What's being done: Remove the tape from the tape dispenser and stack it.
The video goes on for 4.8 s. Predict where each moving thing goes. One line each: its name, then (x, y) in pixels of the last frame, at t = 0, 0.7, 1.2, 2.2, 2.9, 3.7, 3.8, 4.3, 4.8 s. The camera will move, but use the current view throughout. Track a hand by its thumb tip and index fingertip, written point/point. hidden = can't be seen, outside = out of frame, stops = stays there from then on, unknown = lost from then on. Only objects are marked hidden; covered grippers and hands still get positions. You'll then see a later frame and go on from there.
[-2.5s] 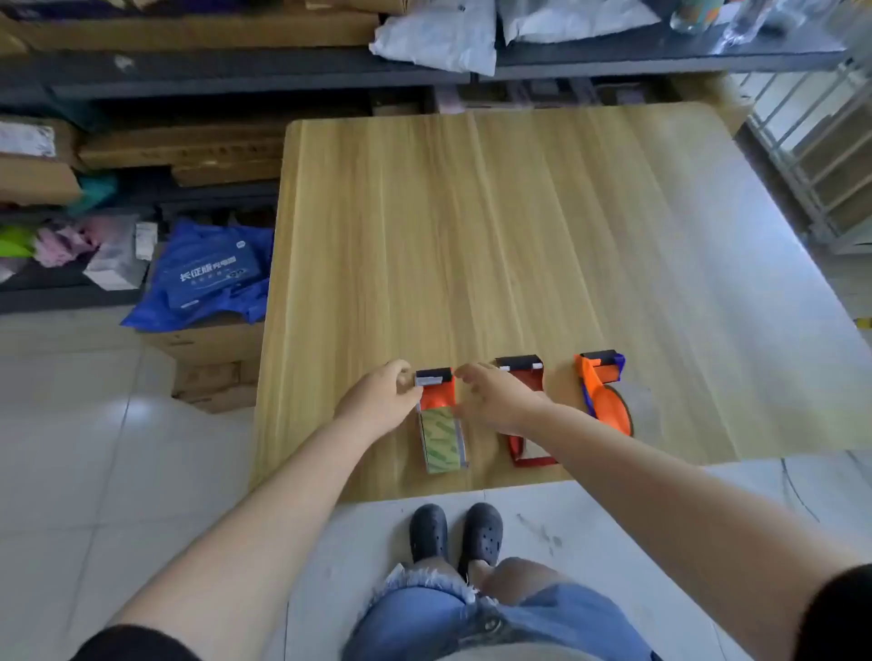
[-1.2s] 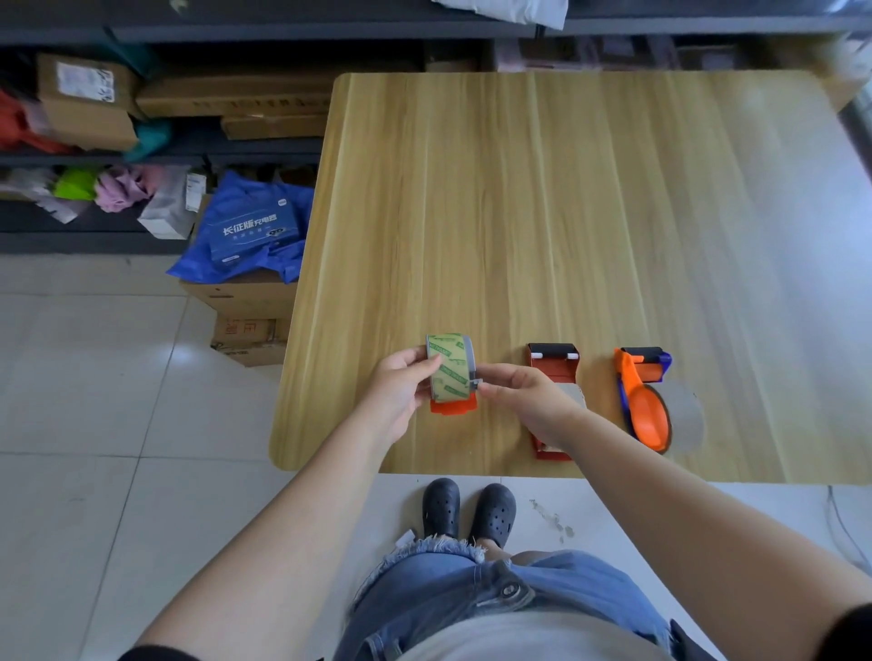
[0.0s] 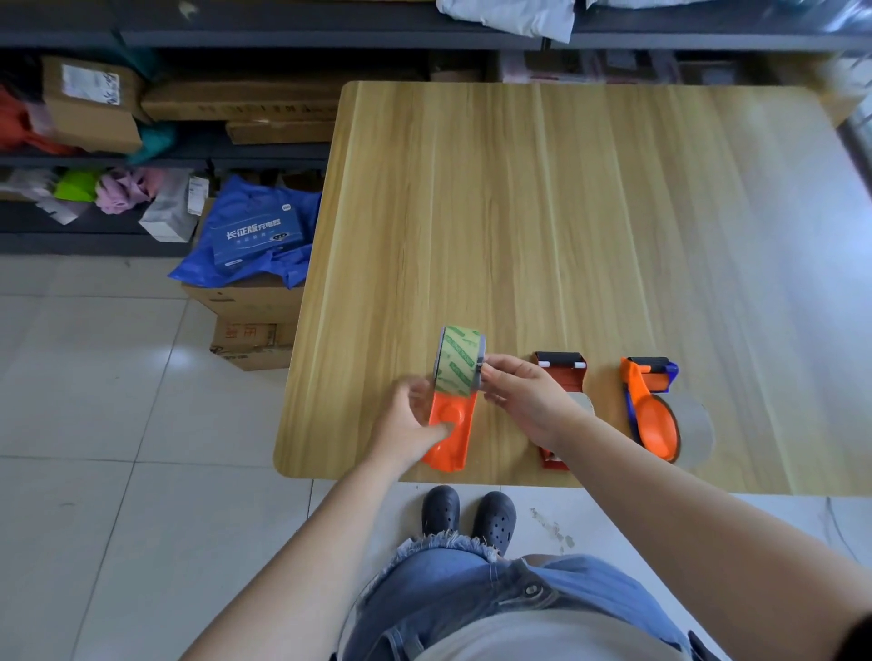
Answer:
orange and grey tape dispenser: (454, 409) (451, 451) (449, 446) (438, 390) (441, 381) (436, 394) stops
red tape dispenser: (561, 393) (561, 393) (561, 393) (561, 393) (561, 393) (593, 409) (597, 413) (584, 421) (561, 412)
green-printed clear tape roll: (459, 360) (462, 399) (469, 410) (489, 374) (483, 322) (490, 321) stops
beige tape roll: (582, 406) (582, 406) (582, 406) (582, 406) (582, 406) (603, 423) (604, 421) (599, 399) (615, 380)
left hand: (454, 418)/(430, 384) (472, 437)/(474, 356) (479, 445)/(475, 363) (445, 465)/(434, 390) (473, 420)/(464, 368) (574, 420)/(583, 418) (570, 409)/(577, 408) (573, 377)/(572, 377) (544, 405)/(555, 406)
right hand: (479, 369)/(468, 368) (474, 419)/(450, 406) (478, 405)/(487, 375) (476, 389)/(498, 337) (487, 346)/(485, 281) (578, 465)/(577, 385) (574, 461)/(575, 378) (563, 414)/(568, 365) (595, 389)/(590, 352)

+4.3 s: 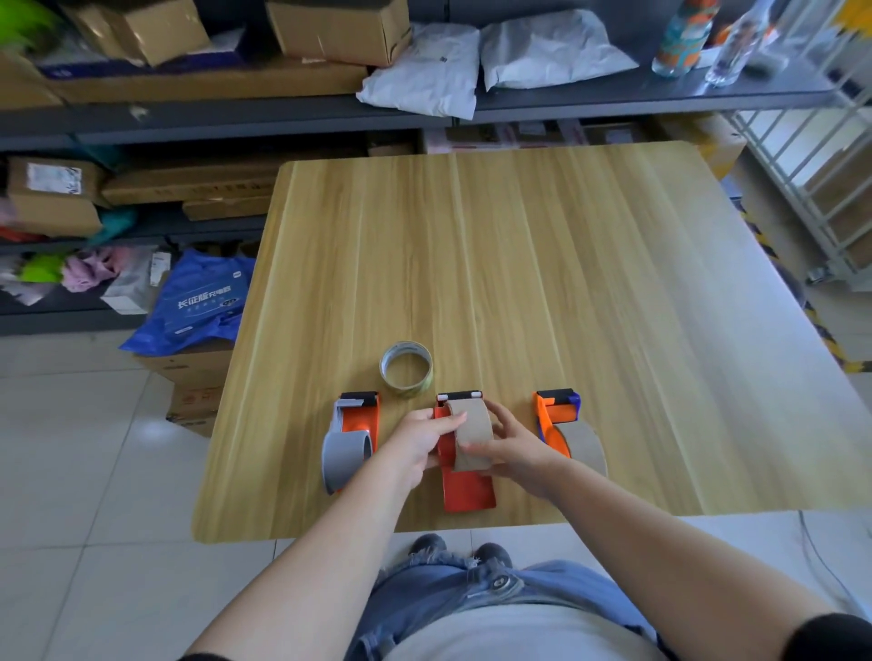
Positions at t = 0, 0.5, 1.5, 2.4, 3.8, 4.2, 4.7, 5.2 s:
red tape dispenser: (465, 457) (452, 449) (454, 438) stops
orange and blue tape dispenser: (559, 424) (559, 424) (559, 424) (571, 437) (553, 453) (549, 462) stops
beige tape roll: (470, 433) (495, 416) (466, 358) (459, 367) stops
beige tape roll with red core: (582, 448) hidden hidden (586, 453) (616, 434) (571, 406) (475, 341) (467, 345)
left hand: (466, 415)/(467, 414) (448, 444)/(459, 445) (440, 430)/(429, 415) (573, 448)/(567, 436) (549, 465)/(541, 450) (538, 451)/(523, 439) (417, 371)/(411, 359) (382, 369)/(382, 357)
right hand: (459, 452)/(472, 403) (486, 425)/(492, 389) (457, 371)/(482, 317) (587, 491)/(580, 427) (625, 454)/(588, 408) (574, 424)/(556, 373) (468, 375)/(483, 309) (483, 346)/(492, 348)

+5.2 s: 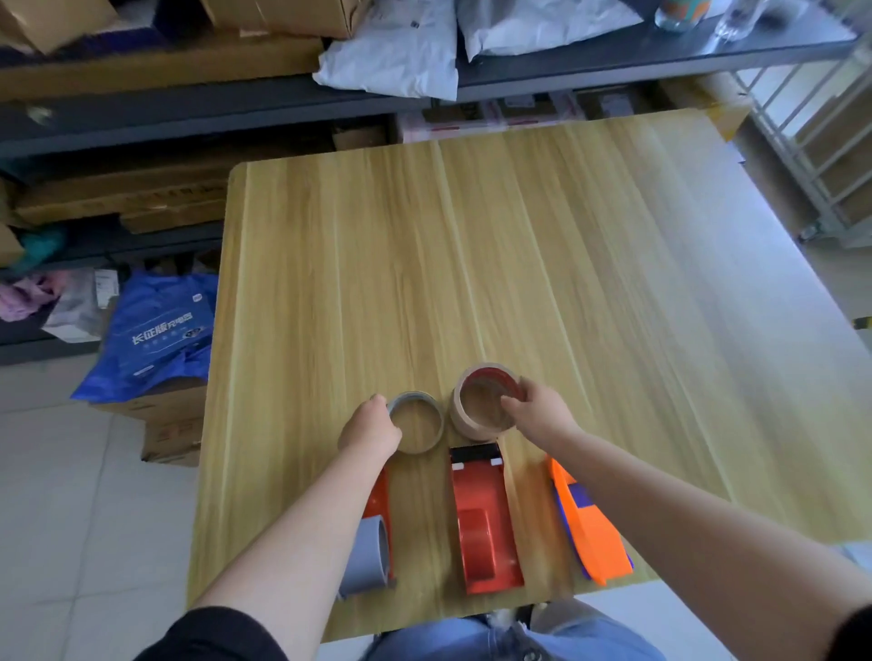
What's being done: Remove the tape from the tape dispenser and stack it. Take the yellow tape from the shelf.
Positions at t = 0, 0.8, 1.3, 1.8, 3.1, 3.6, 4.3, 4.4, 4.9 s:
green-printed clear tape roll: (414, 423) (451, 380) (451, 383) (444, 348) (500, 548) hidden hidden hidden hidden
beige tape roll: (478, 414) (478, 414) (447, 417) (439, 385) (517, 605) hidden hidden hidden hidden
beige tape roll with red core: (486, 398) (453, 403) (449, 401) (439, 367) (509, 578) hidden hidden hidden hidden
left hand: (387, 427)/(384, 408) (420, 382)/(420, 362) (418, 369)/(419, 390) (407, 329)/(409, 352) unknown
right hand: (503, 394)/(511, 389) (483, 352)/(464, 380) (465, 366)/(462, 375) (457, 332)/(458, 345) outside unknown

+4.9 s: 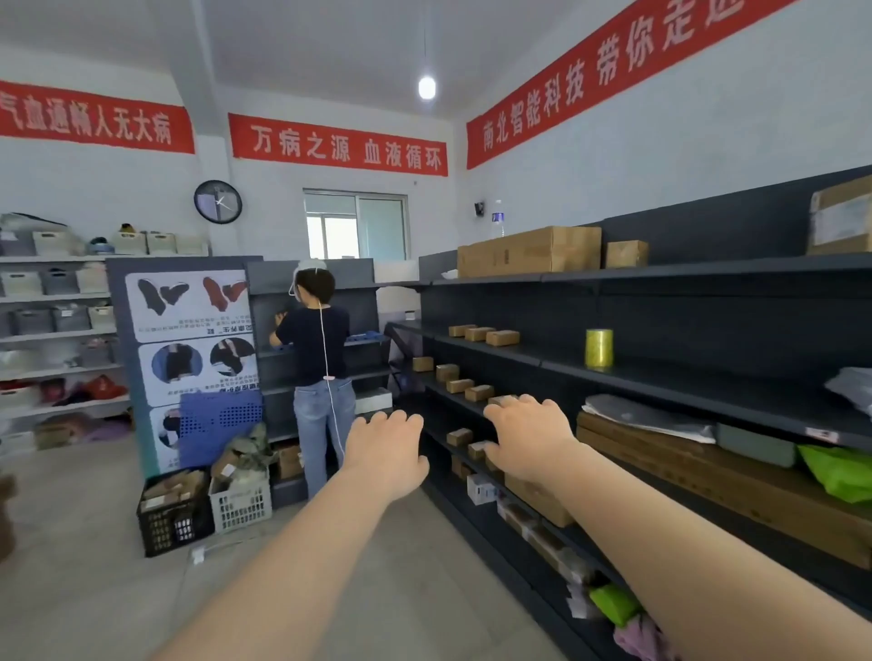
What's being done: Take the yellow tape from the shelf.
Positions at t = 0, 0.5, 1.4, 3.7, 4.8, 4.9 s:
yellow tape roll: (599, 337) (599, 337) (599, 337) hidden (515, 484) (533, 536)
stack of yellow tape rolls: (599, 356) (599, 356) (599, 356) hidden (518, 549) (533, 610)
left hand: (425, 449)/(416, 425) (480, 387)/(477, 371) (534, 348)/(532, 338) unknown
right hand: (482, 438)/(484, 411) (511, 384)/(514, 369) (549, 347)/(554, 340) unknown

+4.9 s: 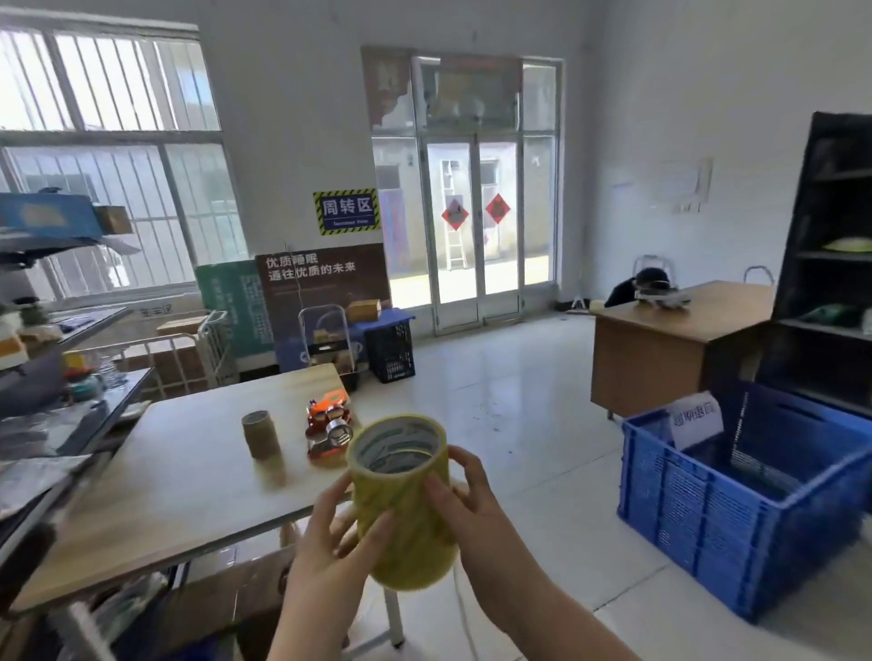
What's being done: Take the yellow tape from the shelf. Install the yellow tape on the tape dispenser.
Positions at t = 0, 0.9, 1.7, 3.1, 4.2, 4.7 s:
yellow tape roll: (398, 461) (390, 340) (369, 317) (282, 332) (277, 390) (277, 389)
stack of yellow tape rolls: (406, 537) (395, 366) (377, 332) (292, 348) (285, 411) (285, 414)
left hand: (394, 498)/(356, 460) (388, 349)/(372, 337) (372, 322)/(359, 315) (290, 342)/(278, 336) (296, 412)/(276, 414) (283, 392)/(273, 415)
right hand: (418, 470)/(425, 446) (402, 332)/(401, 331) (378, 311)/(376, 311) (286, 331)/(274, 344) (282, 394)/(270, 400) (278, 401)/(272, 407)

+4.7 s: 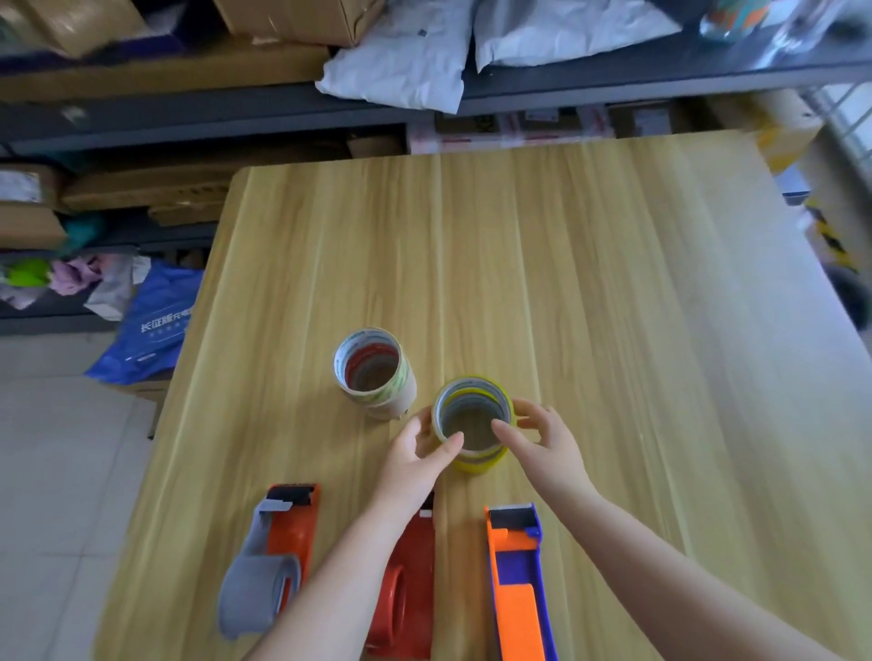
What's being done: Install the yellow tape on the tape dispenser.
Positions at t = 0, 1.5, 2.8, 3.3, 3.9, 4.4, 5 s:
orange and grey tape dispenser: (270, 559) (273, 559) (292, 526) (292, 540) (292, 543) (294, 524) (299, 528)
yellow tape roll: (473, 416) (240, 604) (307, 574) (286, 595) (269, 585) (274, 573) (252, 573)
left hand: (474, 435)/(446, 405) (194, 571)/(205, 546) (254, 599)/(255, 515) (247, 597)/(251, 521) (249, 605)/(259, 531) (243, 560)/(256, 532) (245, 561)/(252, 520)
right hand: (494, 418)/(503, 400) (235, 618)/(226, 612) (318, 576)/(301, 562) (295, 593)/(278, 582) (273, 593)/(253, 576) (248, 596)/(306, 516) (234, 597)/(286, 521)

